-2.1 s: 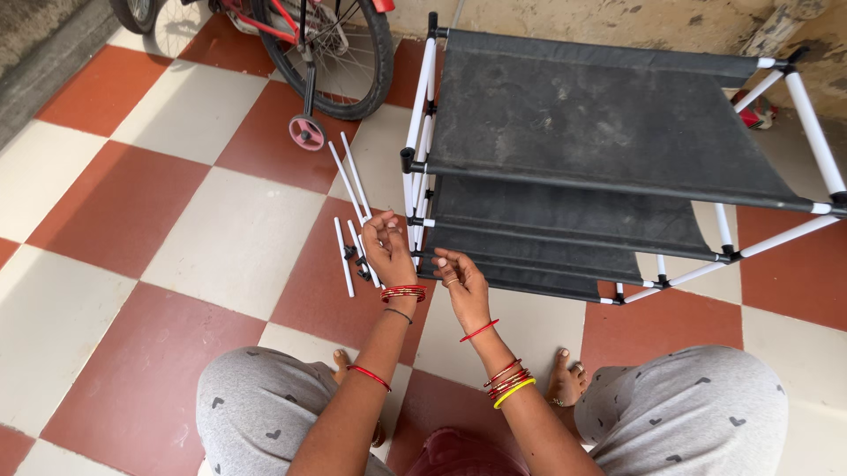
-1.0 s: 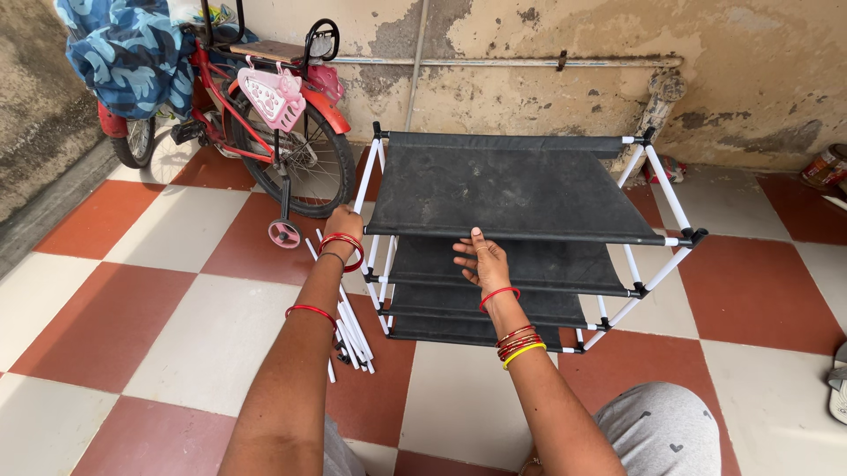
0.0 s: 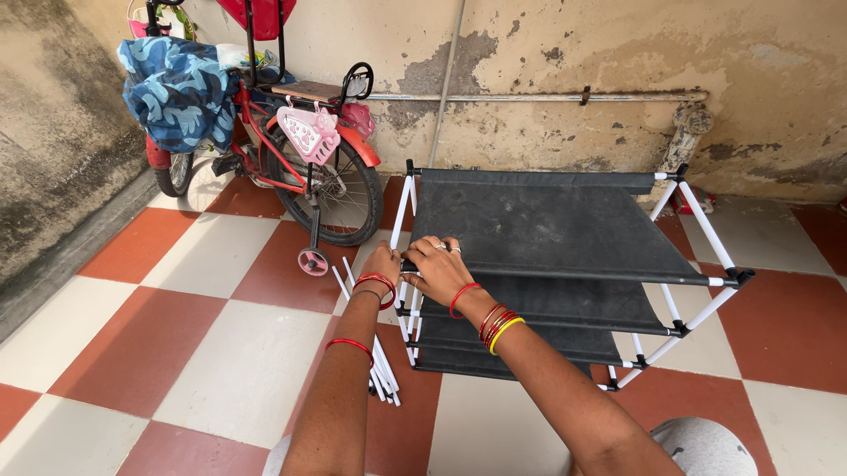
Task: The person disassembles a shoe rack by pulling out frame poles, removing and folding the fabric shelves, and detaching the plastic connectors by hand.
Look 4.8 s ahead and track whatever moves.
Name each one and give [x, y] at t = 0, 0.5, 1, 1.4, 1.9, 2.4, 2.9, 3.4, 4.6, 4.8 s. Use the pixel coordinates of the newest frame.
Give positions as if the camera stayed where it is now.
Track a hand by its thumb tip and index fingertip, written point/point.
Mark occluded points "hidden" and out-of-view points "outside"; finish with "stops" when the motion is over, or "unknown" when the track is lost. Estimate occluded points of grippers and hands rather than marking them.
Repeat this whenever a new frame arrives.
left hand: [395, 250]/[390, 254] [396, 251]/[390, 255] [395, 252]/[390, 256] [395, 252]/[391, 255] [395, 252]/[390, 255] [396, 252]/[392, 256] [392, 251]/[387, 253] [392, 251]/[389, 254] [452, 249]/[448, 226] [501, 260]/[500, 241]
right hand: [403, 278]/[405, 259] [405, 273]/[412, 264] [410, 277]/[415, 263] [415, 269]/[412, 265] [409, 268]/[413, 275] [417, 271]/[411, 272] [403, 271]/[410, 265] [411, 267]/[414, 272] [469, 247]/[468, 236] [511, 242]/[509, 237]

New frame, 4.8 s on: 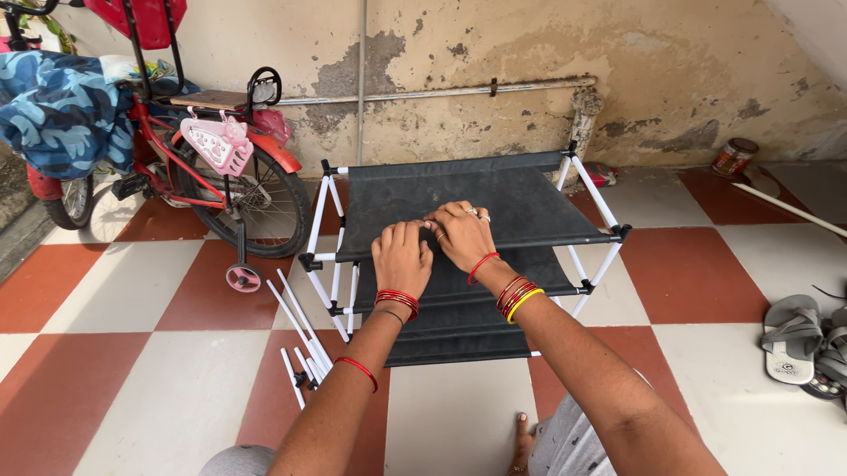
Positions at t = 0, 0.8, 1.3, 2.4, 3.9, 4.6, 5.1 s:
black fabric shelf with two white poles: [463, 206] [458, 212] [441, 216] [426, 218] [421, 220] stops
shoe rack frame with white poles and black shelves: [461, 274] [455, 280] [438, 284] [435, 289] stops
left hand: [424, 243]/[420, 225] [490, 265]/[505, 241] [470, 260]/[483, 248] [479, 260]/[477, 255] [563, 256]/[566, 254] [573, 260]/[572, 248] [564, 255]/[564, 262]
right hand: [431, 225]/[429, 221] [611, 192]/[617, 205] [569, 202]/[576, 216] [580, 194]/[578, 226] [577, 199]/[576, 226] stops

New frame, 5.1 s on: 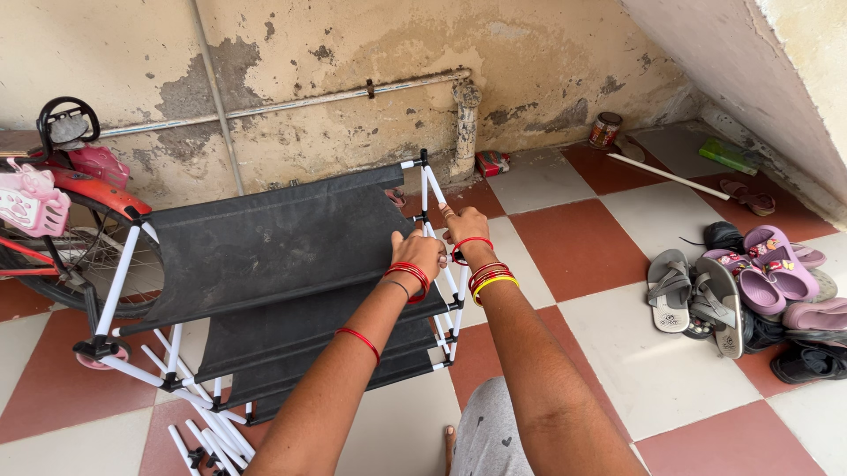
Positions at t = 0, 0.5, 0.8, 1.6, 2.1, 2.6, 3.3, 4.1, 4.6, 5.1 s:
black fabric shelf with two white poles: [275, 251] [270, 252] [276, 249] [279, 256] [276, 253] [277, 253] [283, 249] [299, 250] [309, 248] [315, 256]
shoe rack frame with white poles and black shelves: [311, 327] [302, 325] [306, 323] [306, 321] [313, 311] [311, 315] [321, 304] [325, 305] [332, 304] [322, 310]
left hand: [440, 260]/[441, 268] [442, 265]/[440, 253] [441, 263]/[439, 263] [419, 263]/[422, 246] [359, 250]/[361, 232] [215, 264]/[207, 249] [133, 286]/[101, 272] [137, 291]/[151, 300] [141, 294]/[151, 302] [125, 302]/[141, 310]
right hand: [441, 205]/[449, 228] [439, 204]/[447, 227] [439, 205]/[448, 229] [442, 208]/[454, 228] [440, 210]/[465, 203] [315, 238]/[325, 218] [222, 245]/[228, 220] [213, 209]/[217, 202] [234, 210]/[223, 199] [159, 218]/[163, 216]

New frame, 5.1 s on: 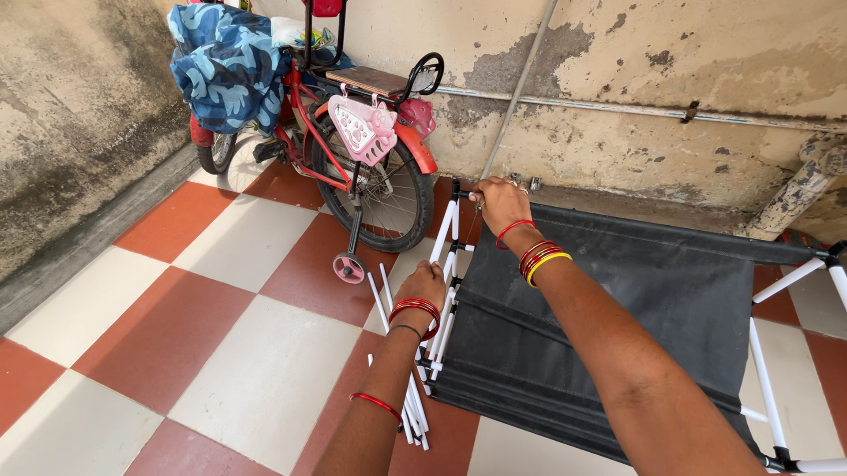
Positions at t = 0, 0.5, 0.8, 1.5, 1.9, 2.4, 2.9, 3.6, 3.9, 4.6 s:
right hand: [476, 194]/[476, 192] [481, 201]/[477, 204] [474, 194]/[472, 209] [471, 201]/[473, 200] [478, 202]/[474, 200] [470, 208]/[475, 204] [469, 207]/[482, 204] [467, 221]/[478, 211] [500, 222]/[503, 191] [654, 241]/[673, 204]

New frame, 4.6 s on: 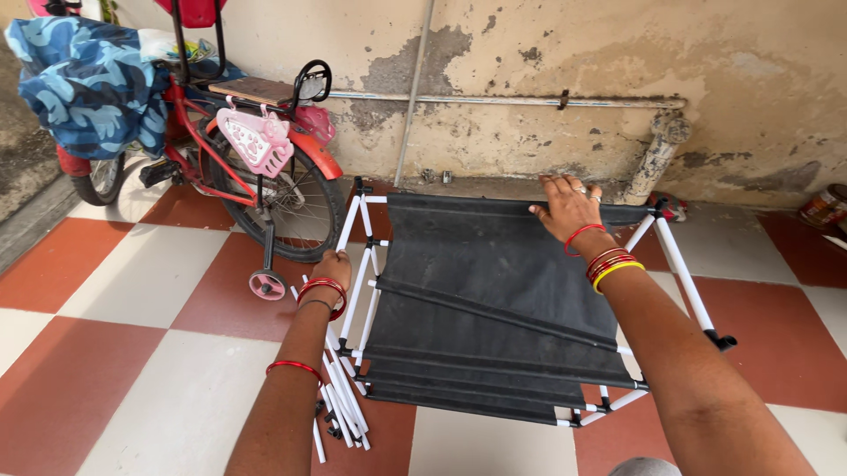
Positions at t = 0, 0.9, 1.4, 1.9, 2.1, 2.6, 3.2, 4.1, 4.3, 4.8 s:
black fabric shelf with two white poles: [500, 260] [493, 259] [488, 254] [474, 254] [473, 254] [461, 256] [453, 260] [445, 262] stops
shoe rack frame with white poles and black shelves: [500, 324] [490, 321] [481, 314] [475, 316] [479, 318] [478, 321] [474, 325] stops
left hand: [339, 251]/[334, 257] [340, 249]/[318, 234] [539, 235]/[540, 209] [598, 229]/[604, 194] [595, 232]/[592, 195] [557, 232]/[559, 199] [619, 208]/[625, 205] [618, 204]/[617, 207] [614, 202]/[614, 210] [619, 216]/[621, 202]
right hand: [532, 209]/[543, 176] [633, 260]/[665, 207] [639, 254]/[660, 202] [643, 252]/[656, 205] [644, 245]/[657, 205] [647, 238]/[657, 206] [641, 233]/[657, 205] [643, 237]/[656, 204] stops

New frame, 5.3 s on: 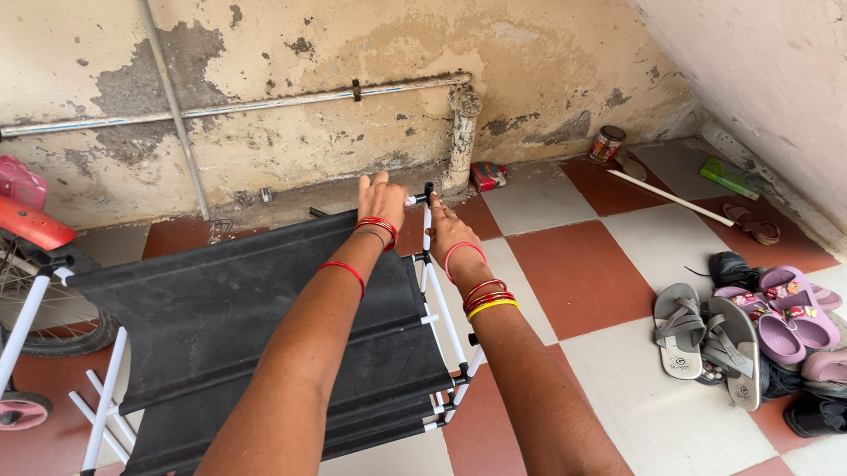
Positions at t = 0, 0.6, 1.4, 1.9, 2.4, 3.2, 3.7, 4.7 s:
black fabric shelf with two white poles: [258, 304] [264, 304] [272, 322] [275, 325] [275, 332] [296, 319] [303, 330] [329, 354]
shoe rack frame with white poles and black shelves: [275, 379] [281, 376] [281, 372] [285, 382] [290, 389] [295, 415] [302, 390] [302, 390]
left hand: [395, 204]/[403, 205] [409, 219]/[402, 200] [381, 222]/[393, 228] [375, 281]/[388, 266] [340, 345]/[341, 321] [325, 463]/[320, 420] [348, 428]/[337, 389] [323, 457]/[315, 424]
right hand: [434, 231]/[435, 193] [434, 234]/[436, 191] [439, 230]/[439, 190] [432, 227]/[442, 189] [408, 248]/[408, 223] [368, 359]/[368, 333] [361, 368]/[366, 355] [321, 422]/[338, 412]

